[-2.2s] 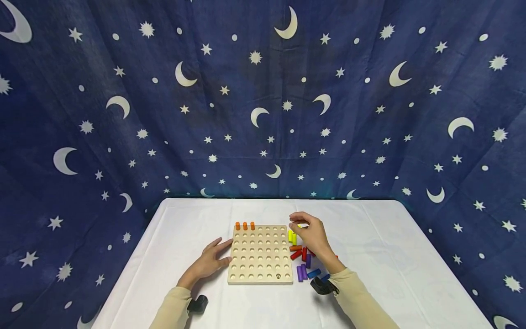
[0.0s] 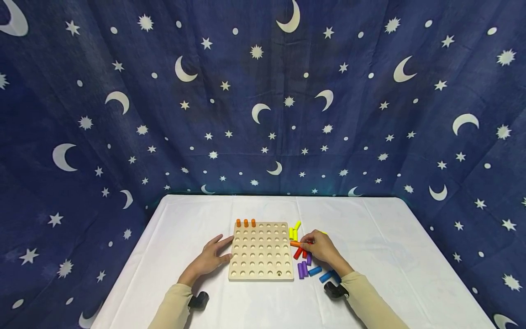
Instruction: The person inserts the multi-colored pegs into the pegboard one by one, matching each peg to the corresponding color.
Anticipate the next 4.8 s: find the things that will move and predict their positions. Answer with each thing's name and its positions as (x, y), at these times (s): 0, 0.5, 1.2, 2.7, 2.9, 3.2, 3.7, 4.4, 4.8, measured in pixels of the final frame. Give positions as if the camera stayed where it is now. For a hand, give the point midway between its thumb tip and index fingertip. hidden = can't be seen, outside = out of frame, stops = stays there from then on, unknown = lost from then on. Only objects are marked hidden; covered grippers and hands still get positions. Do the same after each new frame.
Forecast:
orange peg: (297, 244) (298, 239) (300, 229) (266, 220) (265, 220) (262, 219) stops
right hand: (303, 247) (305, 240) (303, 225) (266, 222) (264, 221) (262, 222) (261, 223) (262, 223) (265, 219)

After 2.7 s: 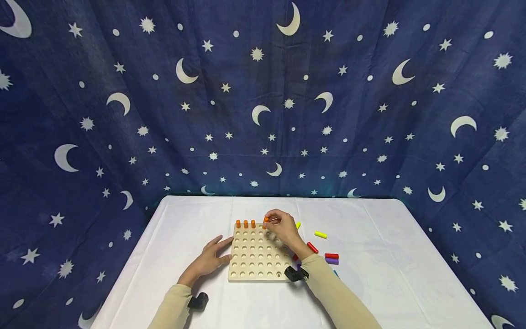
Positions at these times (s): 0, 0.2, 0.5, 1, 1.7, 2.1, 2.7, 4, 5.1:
right hand: (266, 222) (264, 222) (262, 222) (261, 224) (262, 224) (265, 220) (279, 217) (328, 236) (339, 258)

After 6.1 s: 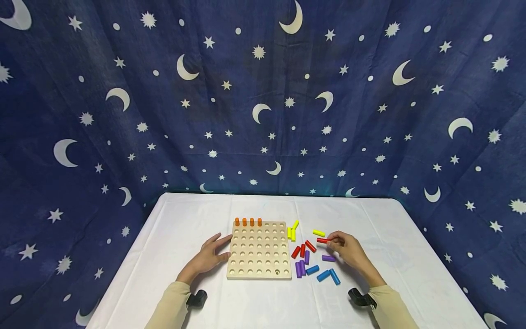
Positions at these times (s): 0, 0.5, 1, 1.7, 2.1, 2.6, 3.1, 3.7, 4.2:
red peg: (323, 240) (311, 235) (298, 230) (280, 228) (271, 228) (259, 230) (250, 229) (241, 227) (238, 226)
right hand: (331, 244) (317, 235) (303, 230) (281, 226) (272, 228) (259, 230) (249, 230) (241, 228) (237, 228)

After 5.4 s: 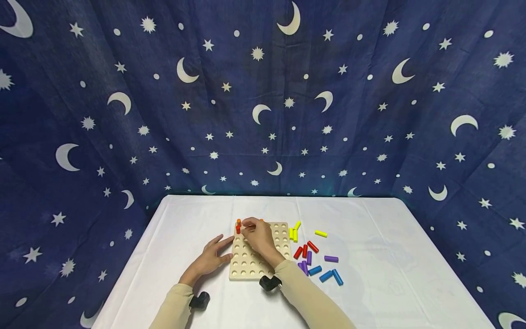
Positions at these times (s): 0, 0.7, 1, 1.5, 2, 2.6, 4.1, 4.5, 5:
red peg: (313, 247) (313, 247) (313, 247) (313, 247) (313, 247) (313, 247) (316, 239) (315, 233) (306, 232)
right hand: (243, 228) (261, 224) (272, 225) (288, 226) (305, 229) (319, 239) (324, 241) (321, 232) (310, 228)

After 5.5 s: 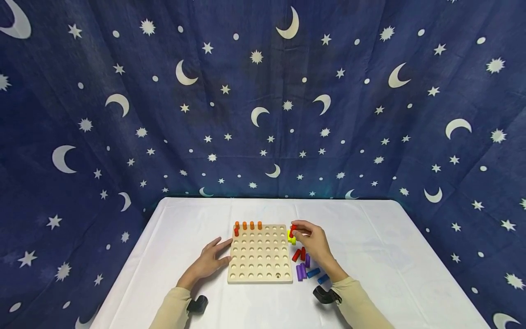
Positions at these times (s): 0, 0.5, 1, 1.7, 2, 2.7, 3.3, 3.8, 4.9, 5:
red peg: (293, 230) (281, 229) (267, 229) (252, 226) (246, 226) (244, 229) stops
right hand: (295, 229) (281, 229) (267, 230) (252, 227) (247, 227) stops

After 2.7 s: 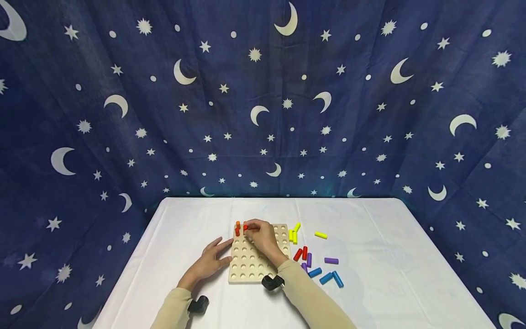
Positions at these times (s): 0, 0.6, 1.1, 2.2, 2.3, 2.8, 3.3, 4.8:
right hand: (246, 230) (246, 230) (245, 231) (248, 231) (248, 230) (254, 223) (272, 223) (305, 242)

